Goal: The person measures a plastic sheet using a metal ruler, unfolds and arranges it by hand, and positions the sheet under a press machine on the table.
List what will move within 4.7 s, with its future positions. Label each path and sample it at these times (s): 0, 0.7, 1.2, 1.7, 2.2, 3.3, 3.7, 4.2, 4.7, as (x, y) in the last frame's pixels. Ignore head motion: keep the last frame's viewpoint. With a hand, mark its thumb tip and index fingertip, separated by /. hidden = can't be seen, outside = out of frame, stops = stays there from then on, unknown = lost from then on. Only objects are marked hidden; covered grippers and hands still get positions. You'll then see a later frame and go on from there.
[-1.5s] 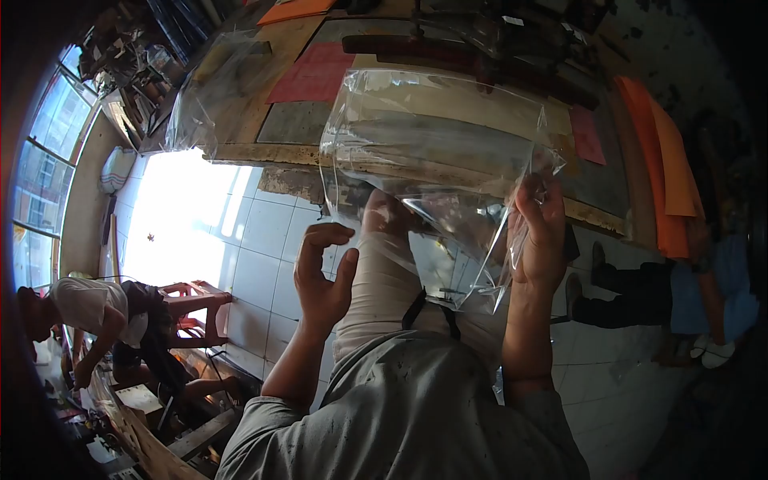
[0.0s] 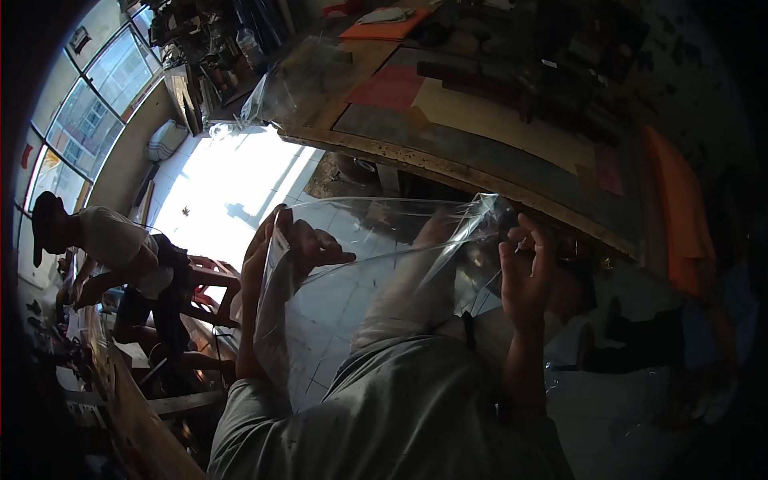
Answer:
clear plastic sheet: (366, 270) (388, 244) (413, 251) (448, 266) (451, 262) (488, 286) (489, 295) (494, 280) (513, 274)
left hand: (280, 237)/(298, 227) (318, 197)/(355, 213) (386, 228)/(405, 238) (423, 223)/(444, 233) (428, 224)/(440, 240) (486, 269)/(501, 255) (494, 270)/(524, 246) (522, 248)/(543, 224) (514, 245)/(521, 209)
right hand: (496, 249)/(521, 219) (448, 244)/(449, 238) (487, 240)/(490, 233) (467, 278)/(505, 273) (491, 251)/(501, 255) (560, 288)/(554, 276) (529, 258)/(530, 237) (537, 235)/(537, 226) (539, 225)/(538, 215)

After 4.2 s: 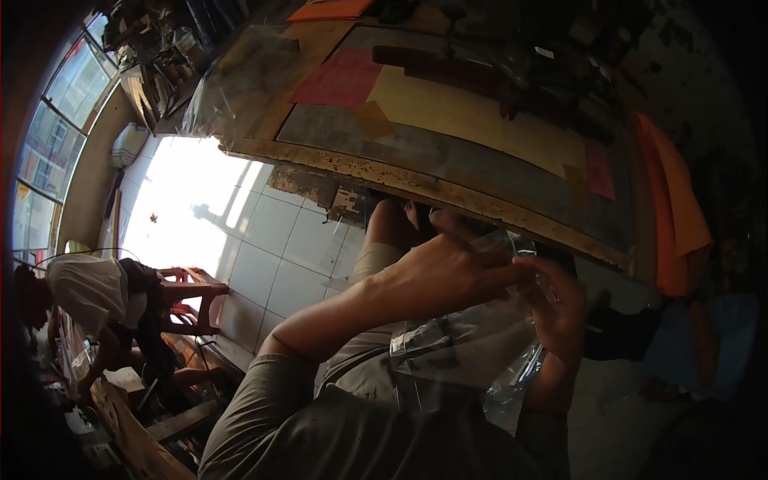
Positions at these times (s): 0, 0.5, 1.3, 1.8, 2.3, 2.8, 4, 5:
clear plastic sheet: (468, 336) (491, 320) (495, 310) (492, 301) (487, 292) (495, 284) (496, 192) (502, 171)
left hand: (501, 297)/(529, 270) (492, 285)/(502, 242) (447, 273)/(434, 254) (405, 236)/(396, 226) (414, 200)/(418, 185) (407, 187)/(402, 175) (437, 108)/(438, 103) (443, 131)/(453, 101)
right hand: (520, 284)/(521, 268) (522, 261)/(522, 247) (548, 244)/(540, 241) (581, 233)/(569, 233) (596, 234)/(584, 234) (596, 232)/(585, 230) (562, 148)/(562, 146) (555, 157)/(561, 144)

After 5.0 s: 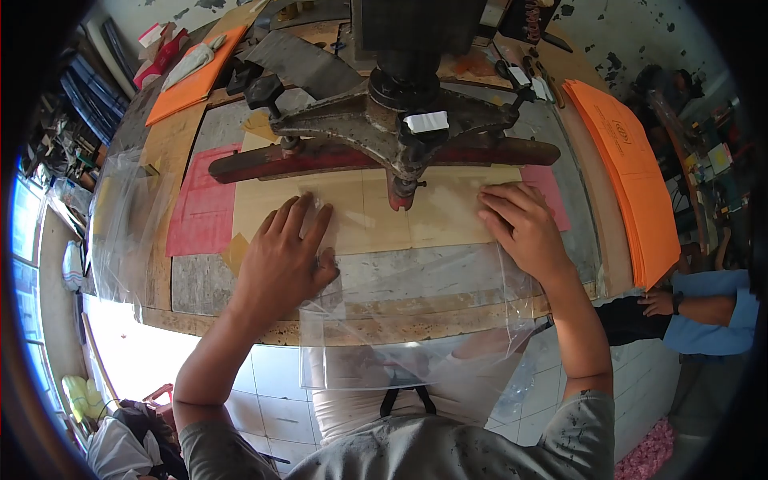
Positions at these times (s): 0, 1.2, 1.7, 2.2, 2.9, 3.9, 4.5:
clear plastic sheet: (414, 278) (394, 278) (419, 281) (420, 281) (420, 284) (417, 278) (417, 276)
left hand: (326, 252)/(323, 205) (317, 249)/(315, 204) (315, 238)/(322, 199) (320, 238)/(323, 201) (320, 238)/(322, 202) (320, 228)/(323, 196) (316, 229)/(324, 193)
right hand: (483, 220)/(488, 198) (497, 228)/(483, 194) (495, 227)/(489, 197) (500, 227)/(491, 194) (497, 225)/(490, 197) (495, 214)/(491, 185) (494, 215)/(491, 185)

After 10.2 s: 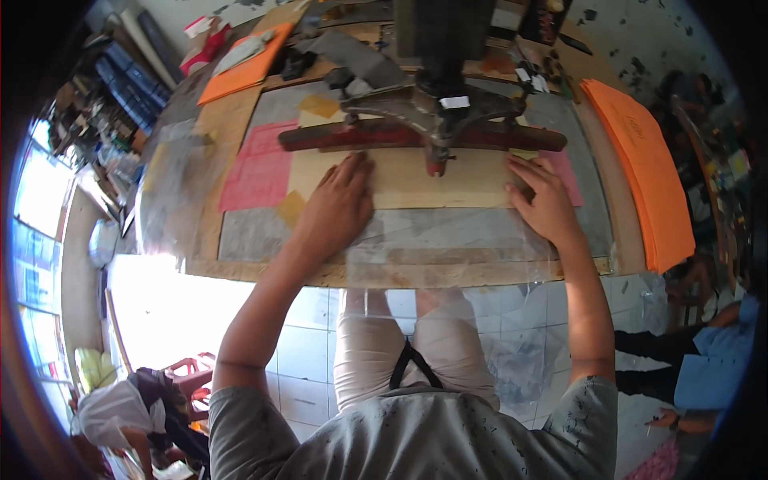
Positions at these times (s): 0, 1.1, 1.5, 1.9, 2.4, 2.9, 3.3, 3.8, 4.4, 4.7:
left hand: (364, 192)/(369, 162) (362, 275)/(324, 270) (357, 281)/(325, 269) (356, 283)/(325, 269) (360, 273)/(322, 272) (361, 275)/(323, 272) (356, 283)/(324, 269) (358, 276)/(325, 271) (354, 285)/(324, 270) (356, 282)/(324, 270)
right hand: (512, 187)/(513, 161) (566, 230)/(563, 222) stops

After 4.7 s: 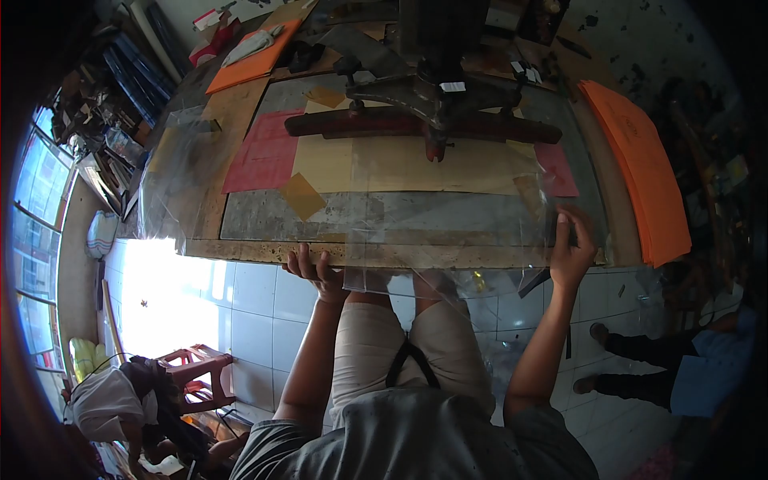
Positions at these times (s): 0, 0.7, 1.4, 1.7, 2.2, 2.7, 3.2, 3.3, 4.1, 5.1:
clear plastic sheet: (444, 214) (444, 214) (442, 212) (444, 211) (443, 213) (441, 216) (444, 228) (443, 233) (421, 267) (415, 273)
left hand: (355, 265)/(324, 251) (342, 267)/(323, 250) (365, 184)/(367, 152) (366, 184)/(366, 151) (361, 180)/(358, 158) (354, 169)/(346, 160) (354, 179)/(342, 173) (354, 179)/(342, 167) (322, 202)/(324, 199) (311, 203)/(309, 199)
right hand: (563, 216)/(561, 209) (560, 216)/(561, 208) (516, 176)/(516, 158) (516, 175)/(517, 157) (526, 162)/(527, 156) (531, 164)/(527, 157) (544, 167)/(526, 167) (535, 179)/(519, 172) (518, 215)/(510, 208) (501, 222)/(497, 225)

